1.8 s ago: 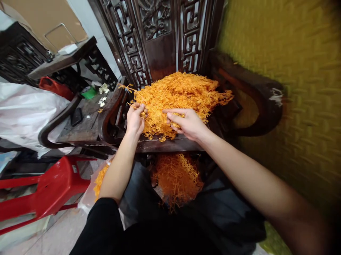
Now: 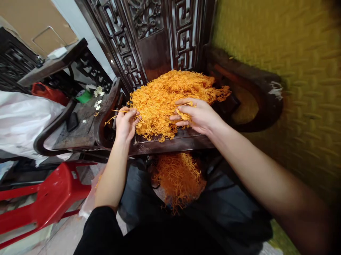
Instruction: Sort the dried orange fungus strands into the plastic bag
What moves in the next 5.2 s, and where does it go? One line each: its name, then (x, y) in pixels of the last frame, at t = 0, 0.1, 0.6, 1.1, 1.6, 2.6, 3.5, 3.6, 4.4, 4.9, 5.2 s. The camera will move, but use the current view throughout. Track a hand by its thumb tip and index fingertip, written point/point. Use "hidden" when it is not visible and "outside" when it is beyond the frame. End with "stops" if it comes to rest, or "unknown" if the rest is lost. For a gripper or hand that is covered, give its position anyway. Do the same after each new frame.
small orange sprig: (123, 113) (123, 113) (127, 114) (141, 116) (147, 114) (131, 106) (145, 102) (150, 112) (154, 116) (159, 103) (153, 118)
left hand: (137, 111)/(128, 109) (138, 110)/(129, 109) (144, 113)/(136, 110) (157, 121)/(147, 115) (163, 127)/(149, 118) (156, 111)/(140, 112) (156, 107)/(147, 101) (160, 115)/(149, 103) (159, 119)/(159, 118) (157, 119)/(155, 113) (156, 116)/(150, 112)
right hand: (175, 107)/(177, 103) (176, 101)/(174, 104) (166, 108)/(170, 100) (157, 116)/(169, 126) (158, 115)/(168, 128) (152, 121)/(164, 129) (156, 118)/(158, 119) (160, 108)/(165, 112) (156, 116)/(156, 109) (156, 112)/(163, 119) (157, 109)/(165, 117)

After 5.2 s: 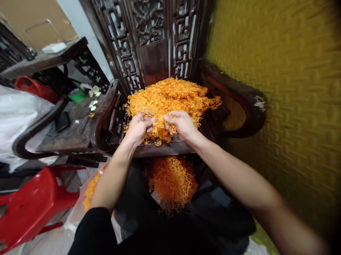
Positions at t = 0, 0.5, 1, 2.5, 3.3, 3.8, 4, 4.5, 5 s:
small orange sprig: (156, 120) (116, 95) (157, 117) (136, 113) (154, 116) hidden hidden hidden hidden
handful of orange strand tips: hidden hidden hidden hidden (194, 116) (191, 117) (174, 127) (160, 124) (88, 164)
left hand: (159, 119)/(152, 115) (137, 102)/(131, 102) (164, 116)/(160, 113) (154, 109)/(149, 111) (160, 118)/(159, 116) (175, 158)/(176, 153) (169, 125)/(160, 108) (168, 119)/(167, 119) (90, 149)/(97, 153)
right hand: (160, 112)/(167, 121) (179, 100)/(181, 105) (168, 112)/(166, 111) (150, 130)/(160, 137) (189, 101)/(178, 107) (182, 111)/(177, 104) (168, 115)/(165, 113) (178, 102)/(152, 116) (162, 116)/(148, 127)

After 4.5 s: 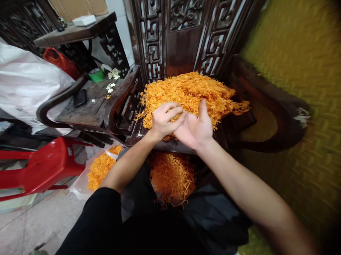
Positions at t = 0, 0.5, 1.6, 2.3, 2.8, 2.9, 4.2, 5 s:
pile of dried orange strands: (188, 95) (188, 95) (188, 95) (188, 95) (188, 95) (188, 95) (179, 105) (179, 101)
handful of orange strand tips: (175, 118) (100, 140) (94, 178) (97, 170) hidden hidden hidden hidden
clear plastic bag of orange strands: (99, 171) (99, 171) (102, 173) (108, 173) (101, 172) stops
left hand: (186, 114)/(185, 114) (104, 127)/(109, 132) (97, 177)/(95, 174) (104, 171)/(102, 170) (96, 177)/(94, 175) (95, 175)/(94, 173) (180, 187)/(178, 171) (172, 173)/(172, 165)
right hand: (204, 95)/(170, 107) (182, 108)/(164, 117) (108, 168)/(100, 157) (122, 164)/(125, 164) (114, 164)/(115, 165) (110, 155)/(111, 153) (218, 103)/(211, 101) (201, 95)/(199, 90)

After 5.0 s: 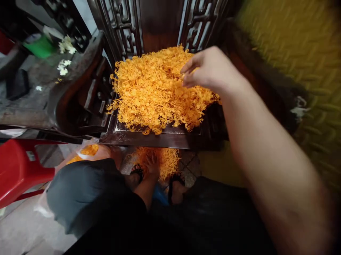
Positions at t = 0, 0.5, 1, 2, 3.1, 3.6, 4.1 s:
pile of dried orange strands: (159, 89) (159, 89) (159, 89) (159, 89) (167, 73) (165, 60) (162, 98)
long-stemmed orange branch: hidden hidden hidden hidden (174, 18) outside outside
right hand: (184, 80)/(181, 73) (194, 69)/(189, 70) (163, 93)/(166, 87) (122, 99)/(114, 99) outside unknown

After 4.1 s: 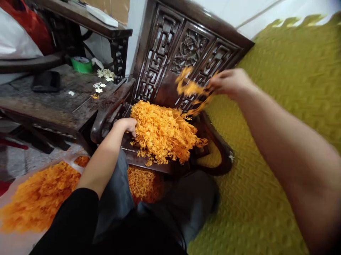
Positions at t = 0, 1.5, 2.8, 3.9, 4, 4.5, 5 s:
long-stemmed orange branch: (194, 91) (165, 112) (168, 122) (181, 132) (181, 133) (174, 126) (178, 126)
left hand: (137, 135)/(134, 129) (163, 98)/(158, 101) (175, 110)/(169, 112) (186, 139)/(182, 128) (184, 139)/(181, 131) (181, 128)/(174, 119) (184, 118)/(173, 111)
right hand: (209, 76)/(207, 78) (194, 122)/(193, 132) (212, 130)/(207, 134) (195, 126)/(185, 132) (195, 126)/(187, 131) (221, 132)/(214, 134) (189, 130)/(179, 137)

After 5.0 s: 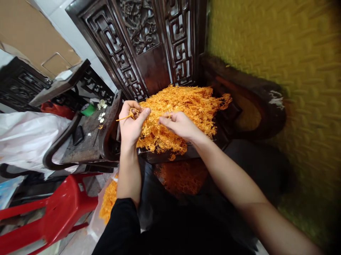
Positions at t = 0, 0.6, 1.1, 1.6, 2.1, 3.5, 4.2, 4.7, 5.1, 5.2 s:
long-stemmed orange branch: (149, 119) (150, 117) (136, 114) (163, 137) (138, 144) (152, 122) (154, 128) (177, 138) (182, 148) (181, 149)
left hand: (149, 108)/(137, 109) (139, 102)/(132, 107) (122, 101)/(116, 104) (170, 119)/(167, 123) (160, 131)/(150, 132) (137, 109)/(126, 103) (150, 110)/(149, 127) (169, 136)/(174, 126) (178, 158)/(182, 151) (179, 160)/(184, 153)
right hand: (159, 118)/(165, 126) (156, 122)/(165, 130) (173, 126)/(177, 133) (166, 128)/(176, 138) (188, 109)/(185, 109) (182, 98)/(179, 108) (195, 90)/(196, 101) (195, 107)/(195, 108) (182, 152)/(180, 144) (182, 151)/(181, 150)

